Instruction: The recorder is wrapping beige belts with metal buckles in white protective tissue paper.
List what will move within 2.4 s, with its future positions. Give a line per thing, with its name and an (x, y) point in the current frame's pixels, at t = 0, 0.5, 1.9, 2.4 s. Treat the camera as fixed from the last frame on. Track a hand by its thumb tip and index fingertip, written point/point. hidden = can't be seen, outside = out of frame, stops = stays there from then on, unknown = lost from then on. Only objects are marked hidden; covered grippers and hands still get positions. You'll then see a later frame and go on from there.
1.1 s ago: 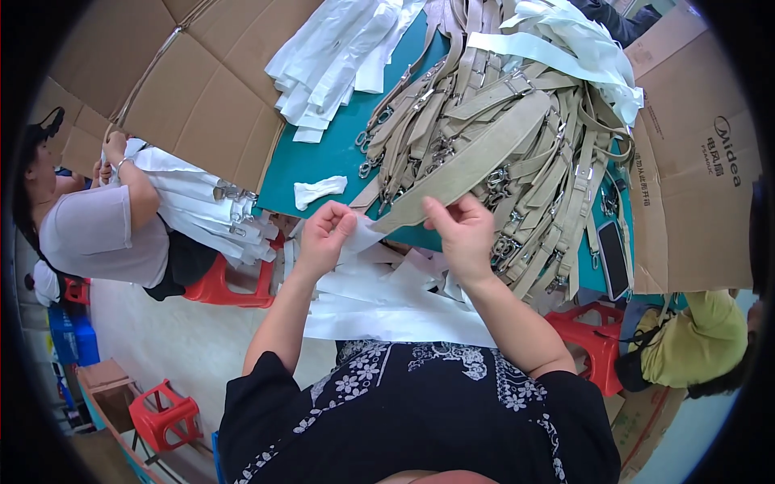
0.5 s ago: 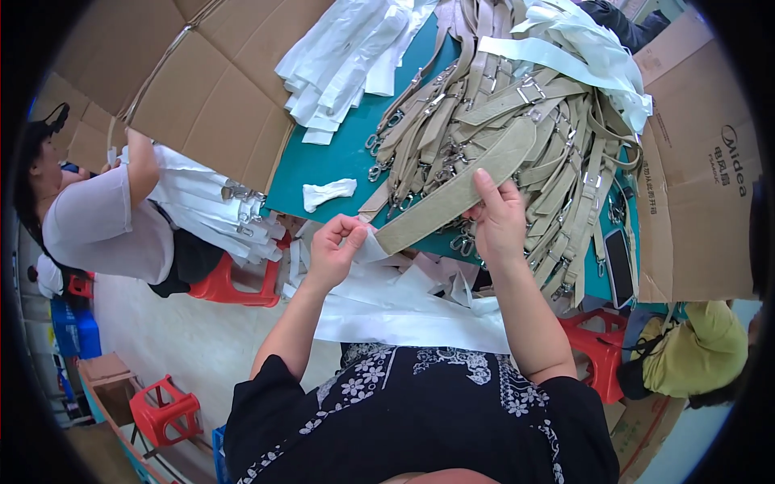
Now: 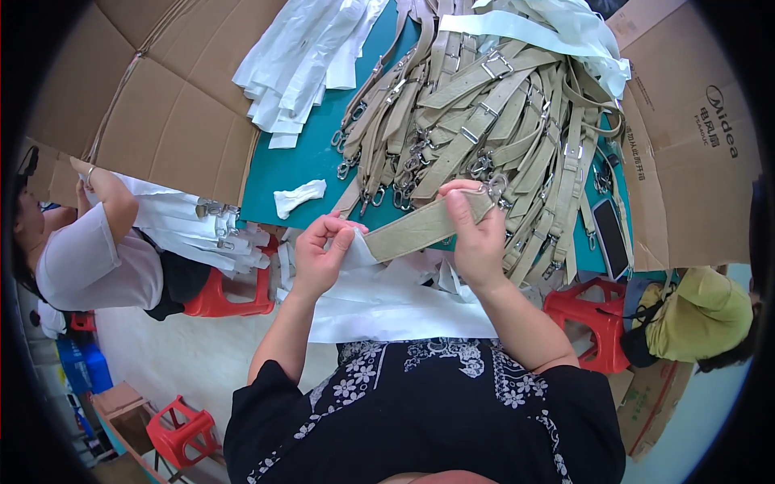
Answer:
beige belt with metal clasp: (418, 227) (390, 242) hidden hidden
white tissue paper sleeve: (357, 253) (367, 258) (444, 333) (411, 293)
left hand: (351, 229)/(352, 233) (358, 235)/(358, 239) (362, 327)/(354, 317) (395, 280)/(391, 282)
right hand: (443, 200)/(435, 197) (388, 247)/(384, 236) (582, 332)/(591, 329) (421, 297)/(404, 258)

